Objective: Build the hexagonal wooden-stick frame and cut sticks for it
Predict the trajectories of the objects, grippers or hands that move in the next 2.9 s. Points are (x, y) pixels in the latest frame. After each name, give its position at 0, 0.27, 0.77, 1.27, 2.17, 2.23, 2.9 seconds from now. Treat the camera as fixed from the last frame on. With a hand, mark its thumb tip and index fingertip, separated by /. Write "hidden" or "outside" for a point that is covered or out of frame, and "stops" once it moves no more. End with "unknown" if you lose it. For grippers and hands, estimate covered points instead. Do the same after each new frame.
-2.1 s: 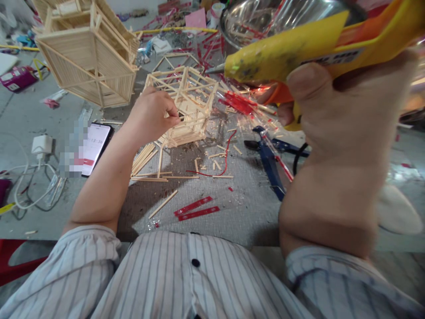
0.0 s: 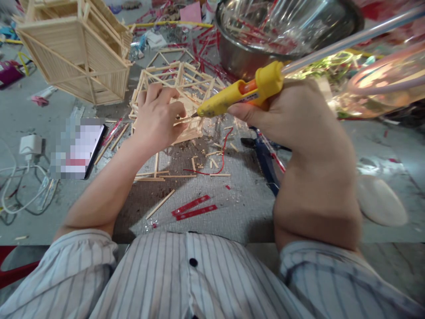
right hand: (233, 106)/(238, 113) (234, 105)/(237, 112) (232, 106)/(241, 117) (232, 108)/(238, 116) (237, 106)/(237, 110) (237, 106)/(239, 111) (233, 105)/(250, 117)

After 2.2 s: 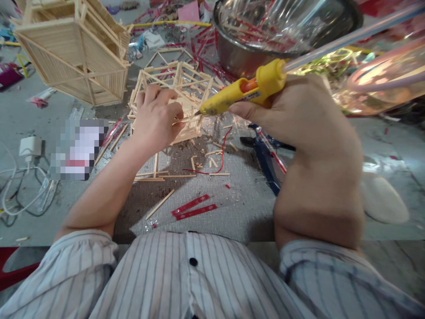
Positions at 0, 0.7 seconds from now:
right hand: (239, 104)/(240, 109) (234, 104)/(252, 115)

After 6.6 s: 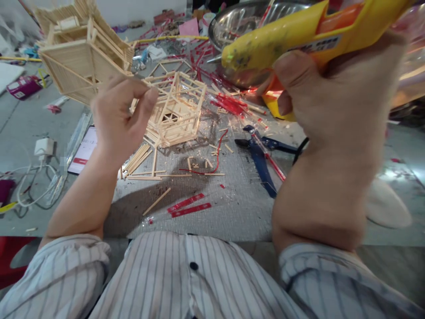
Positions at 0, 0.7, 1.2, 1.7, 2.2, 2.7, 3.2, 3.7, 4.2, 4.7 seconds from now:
yellow hot glue gun: hidden (257, 68) (255, 65) (247, 69) (248, 64) (245, 72) (235, 80) (255, 61) (287, 35) (288, 36)
hexagonal wooden-stick frame: (171, 110) (171, 110) (171, 113) (174, 118) (169, 120) (173, 119) (171, 118) (169, 117) (174, 117) (173, 117)
left hand: (161, 93)/(154, 110) (160, 155)/(161, 154) (157, 152)/(160, 142) (171, 166)/(174, 152) (154, 155)/(160, 150) (144, 143)/(141, 134) unknown

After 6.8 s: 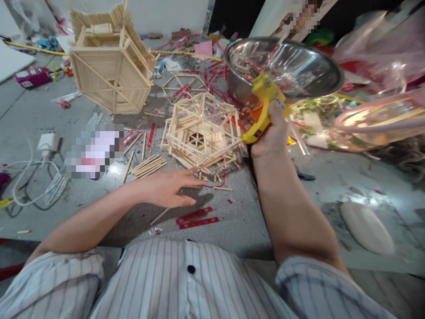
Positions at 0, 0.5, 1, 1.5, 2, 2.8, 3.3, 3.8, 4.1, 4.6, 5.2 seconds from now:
yellow hot glue gun: (268, 97) (275, 96) (325, 74) (283, 125) (268, 128) (261, 131) (256, 132) (263, 129) (266, 130) (263, 132) (260, 132)
wooden-stick pavilion model: (112, 64) (112, 64) (112, 64) (112, 64) (111, 64) (105, 64) (112, 60) (112, 53) (117, 54) (121, 54) (121, 52)
left hand: (193, 202)/(206, 184) (193, 206)/(197, 199) (187, 186)/(162, 184) (137, 116)/(134, 101) (122, 80)/(118, 66) (136, 121)/(138, 109) (133, 116)/(137, 110) (134, 101)/(132, 91) (131, 86)/(129, 68) (128, 75)/(125, 46) (131, 70)/(121, 34)
right hand: (274, 101)/(257, 104) (277, 98)/(261, 104) (325, 76)/(290, 91) (279, 129)/(267, 132) (266, 130)/(260, 130) (258, 133)/(253, 133) (253, 135)/(248, 133) (264, 132)/(251, 134) (266, 132)/(259, 130) (261, 131)/(252, 129) (258, 134)/(256, 131)

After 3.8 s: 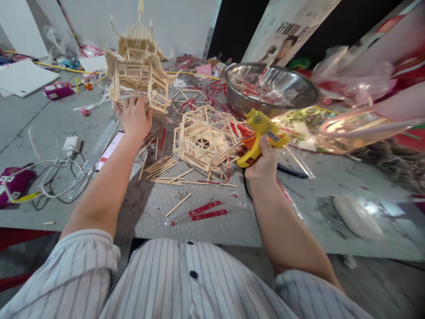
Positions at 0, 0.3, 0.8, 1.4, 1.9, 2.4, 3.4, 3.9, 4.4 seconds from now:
yellow hot glue gun: (263, 132) (265, 133) (262, 134) (260, 135) (262, 135) (256, 137) (249, 137) stops
wooden-stick pavilion model: (139, 71) (141, 72) (143, 72) (143, 71) (143, 76) (143, 76) (139, 75) (146, 79) (147, 79)
left hand: (152, 109)/(150, 100) (149, 97)/(148, 82) (147, 88)/(147, 66) (149, 84)/(144, 58) (171, 149)/(178, 143) (165, 152)/(172, 149) (153, 128)/(151, 116) (164, 138)/(168, 124) (163, 139)/(170, 128)
right hand: (263, 134)/(253, 136) (265, 134)/(259, 134) (261, 134)/(253, 133) (258, 136)/(256, 135) (258, 135)/(252, 138) (252, 136)/(247, 139) (248, 139)/(245, 143) (250, 141)/(247, 138) (251, 140)/(246, 137)

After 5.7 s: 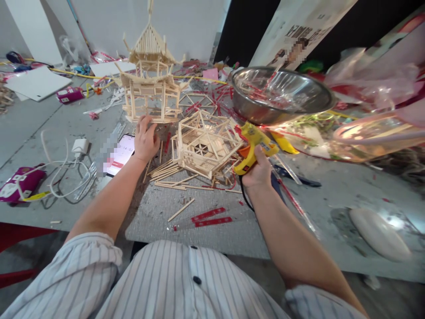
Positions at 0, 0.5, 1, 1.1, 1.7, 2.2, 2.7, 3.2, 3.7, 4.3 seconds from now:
yellow hot glue gun: (256, 143) (256, 142) (258, 141) (259, 140) (296, 127) (280, 151) (271, 150) (266, 152) (252, 166) (235, 181)
wooden-stick pavilion model: (151, 80) (154, 86) (155, 95) (155, 94) (155, 98) stops
thin wooden stick: hidden hidden hidden hidden hidden hidden (173, 164) (188, 145) (169, 121) (182, 134)
left hand: (156, 135)/(159, 126) (163, 142)/(166, 134) (165, 146)/(165, 142) (166, 145)/(165, 142) (165, 157)/(161, 160) (176, 180)/(172, 177) (173, 173)/(173, 171) (178, 161)/(177, 168) (167, 134)/(168, 143) (176, 146)/(175, 155)
right hand: (256, 144)/(252, 147) (256, 145)/(252, 148) (258, 144)/(252, 150) (261, 143)/(253, 148) (300, 131)/(276, 133) (282, 164)/(267, 154) (274, 160)/(257, 153) (266, 158)/(260, 157) (260, 178)/(244, 167) (234, 191)/(237, 189)

